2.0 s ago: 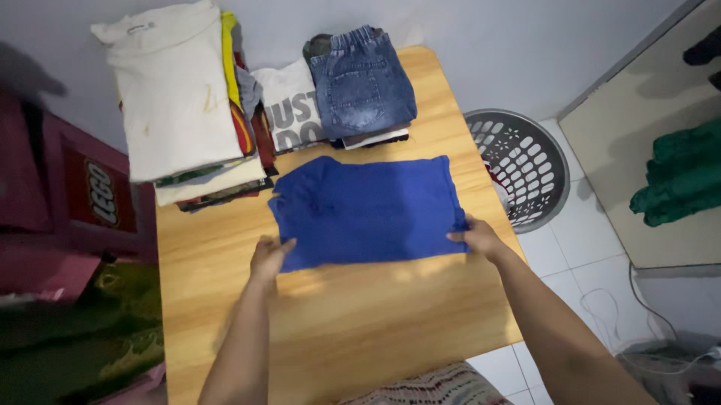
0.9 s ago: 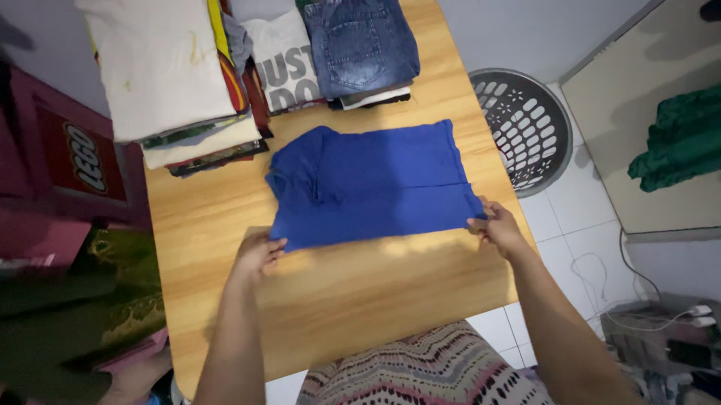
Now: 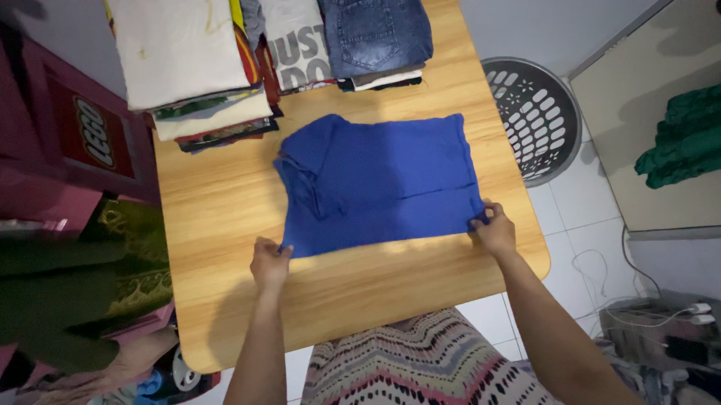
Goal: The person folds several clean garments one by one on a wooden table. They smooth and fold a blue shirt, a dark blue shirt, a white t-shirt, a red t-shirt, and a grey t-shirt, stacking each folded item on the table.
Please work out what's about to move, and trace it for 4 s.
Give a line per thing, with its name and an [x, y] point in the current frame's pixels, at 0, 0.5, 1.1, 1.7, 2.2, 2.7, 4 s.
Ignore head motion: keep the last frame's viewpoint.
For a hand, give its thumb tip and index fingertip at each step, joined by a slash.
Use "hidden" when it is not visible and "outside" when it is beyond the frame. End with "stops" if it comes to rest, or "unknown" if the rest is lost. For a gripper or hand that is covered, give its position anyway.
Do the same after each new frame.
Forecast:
blue superhero t-shirt: [381, 185] [377, 189] [381, 184] [380, 203] stops
left hand: [290, 247]/[272, 244] [370, 259]/[364, 225] [301, 257]/[312, 227] [318, 280]/[317, 268] [316, 274]/[311, 268] [319, 273]/[314, 267] [295, 243]/[297, 250]
right hand: [471, 219]/[484, 203] [388, 249]/[383, 223] [423, 246]/[413, 232] [378, 244]/[373, 230] [340, 207]/[341, 206] [336, 226]/[336, 218] [359, 250]/[362, 246]

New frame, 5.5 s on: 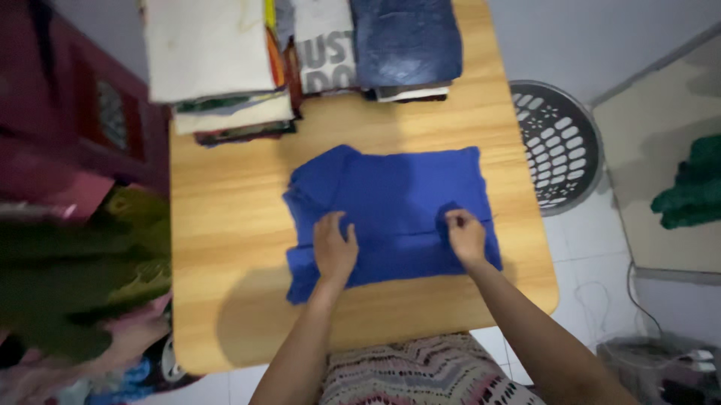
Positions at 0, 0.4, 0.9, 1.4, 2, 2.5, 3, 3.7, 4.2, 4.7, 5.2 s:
blue superhero t-shirt: [392, 218] [382, 224] [395, 212] [403, 220] [396, 244] [399, 247] [405, 245] [402, 244] [405, 243] stops
left hand: [350, 226]/[341, 215] [411, 206]/[409, 177] [343, 176]/[337, 147] [325, 190]/[319, 173] [322, 259]/[325, 244] [389, 264]/[385, 235] [354, 243]/[351, 233] [300, 211]/[286, 213] [330, 266]/[292, 227] [342, 305]/[338, 288] [339, 251]/[334, 266]
right hand: [448, 213]/[447, 213] [420, 197]/[421, 174] [462, 163]/[462, 143] [484, 168]/[486, 163] [492, 244]/[496, 238] [438, 244]/[440, 223] [462, 221]/[480, 197] [404, 240]/[405, 220] [359, 249]/[360, 237] [367, 284]/[359, 257] [377, 298]/[367, 280]

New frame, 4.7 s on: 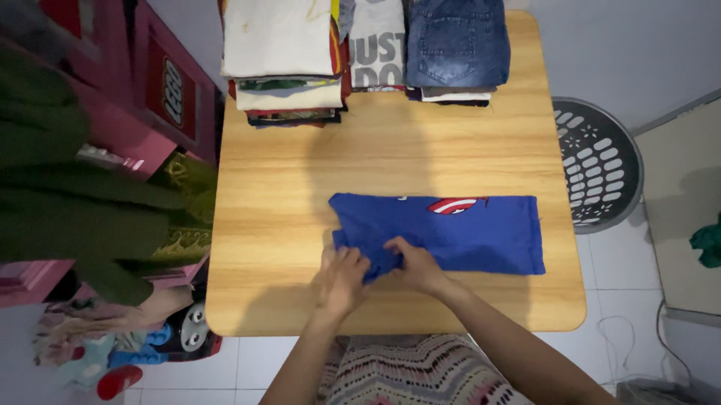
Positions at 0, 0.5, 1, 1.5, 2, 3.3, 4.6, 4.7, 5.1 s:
blue superhero t-shirt: [437, 234] [435, 235] [433, 242] [433, 240] [436, 238] [432, 243] [379, 244] stops
left hand: [368, 287]/[366, 270] [367, 238]/[361, 252] [337, 213]/[350, 231] [344, 227]/[334, 229] [331, 242]/[324, 235] [446, 284]/[456, 216] [376, 238]/[370, 210] [386, 245]/[377, 215] [389, 244]/[361, 222]
right hand: [392, 271]/[387, 245] [400, 286]/[392, 268] [399, 218]/[403, 222] [410, 235]/[418, 229] [410, 252]/[420, 236] [521, 248]/[527, 242] [397, 236]/[407, 209] [393, 238]/[403, 210] [412, 237]/[428, 216]

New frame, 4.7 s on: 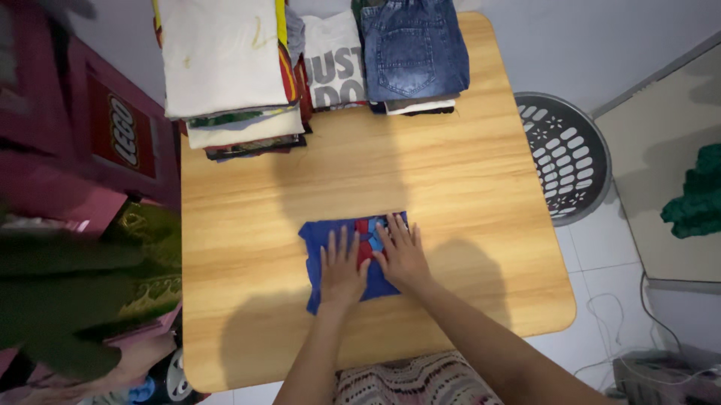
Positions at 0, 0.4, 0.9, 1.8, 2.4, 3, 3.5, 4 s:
blue superhero t-shirt: [360, 260] [358, 261] [358, 253] [447, 200] [420, 42] [415, 34] [418, 36] [432, 45]
left hand: [369, 260]/[355, 230] [372, 257]/[342, 238] [323, 226]/[354, 221] [410, 217]/[417, 204] [388, 69]/[370, 42] [412, 62]/[402, 39] [416, 86]/[394, 64] [519, 181]/[513, 150]
right hand: [375, 252]/[380, 223] [394, 248]/[407, 224] [387, 280]/[386, 267] [474, 188]/[462, 175] [453, 56]/[471, 27] [413, 60]/[427, 28] [427, 92]/[443, 62] [594, 185]/[616, 176]

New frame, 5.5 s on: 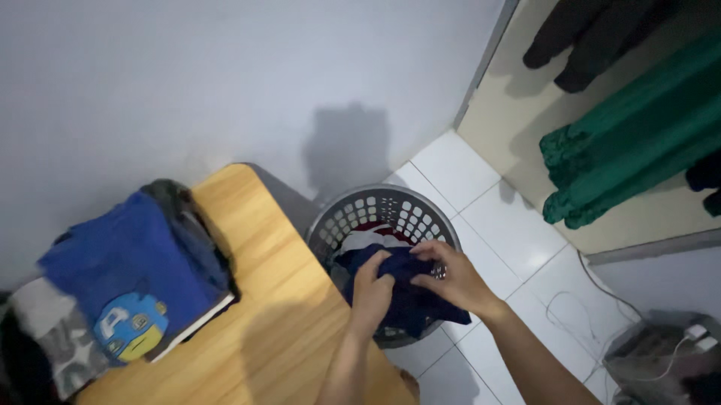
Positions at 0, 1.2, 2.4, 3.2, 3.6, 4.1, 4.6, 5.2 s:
navy pants with patterned cuffs: [406, 287] outside outside outside outside outside outside outside
left hand: [390, 278]/[396, 261] outside outside outside outside outside outside outside
right hand: [416, 282]/[415, 255] outside outside outside outside outside outside outside

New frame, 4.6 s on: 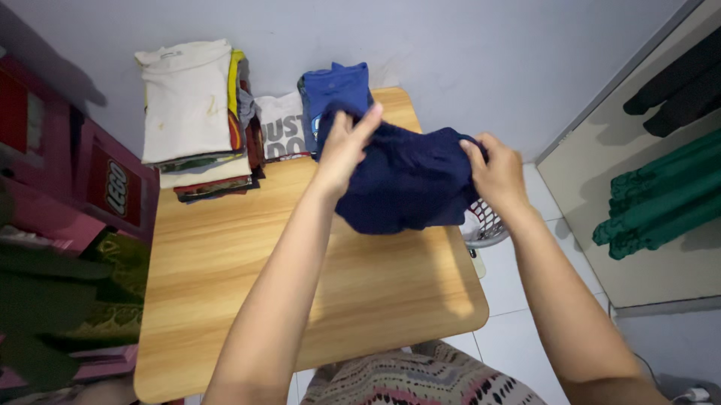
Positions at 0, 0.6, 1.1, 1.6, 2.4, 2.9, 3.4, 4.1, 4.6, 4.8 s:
navy pants with patterned cuffs: [403, 180] [335, 235] [334, 233] [329, 247] [328, 265] [329, 245] [348, 222] [338, 246] [351, 243] [306, 230]
left hand: [375, 106]/[366, 99] [246, 237]/[239, 232] [268, 277]/[242, 276] [222, 293]/[230, 285] [255, 271]/[244, 271] [232, 240]/[239, 234] [249, 226]/[236, 199] [201, 211]/[188, 196] [222, 251]/[224, 242] [188, 251]/[175, 250]
right hand: [462, 147]/[470, 152] [373, 277]/[364, 254] [404, 245]/[403, 236] [420, 264]/[427, 263] [345, 261]/[349, 250] [334, 211]/[340, 213] [369, 197]/[367, 184] [389, 219]/[384, 199] [388, 182]/[381, 179] [311, 177]/[316, 167]

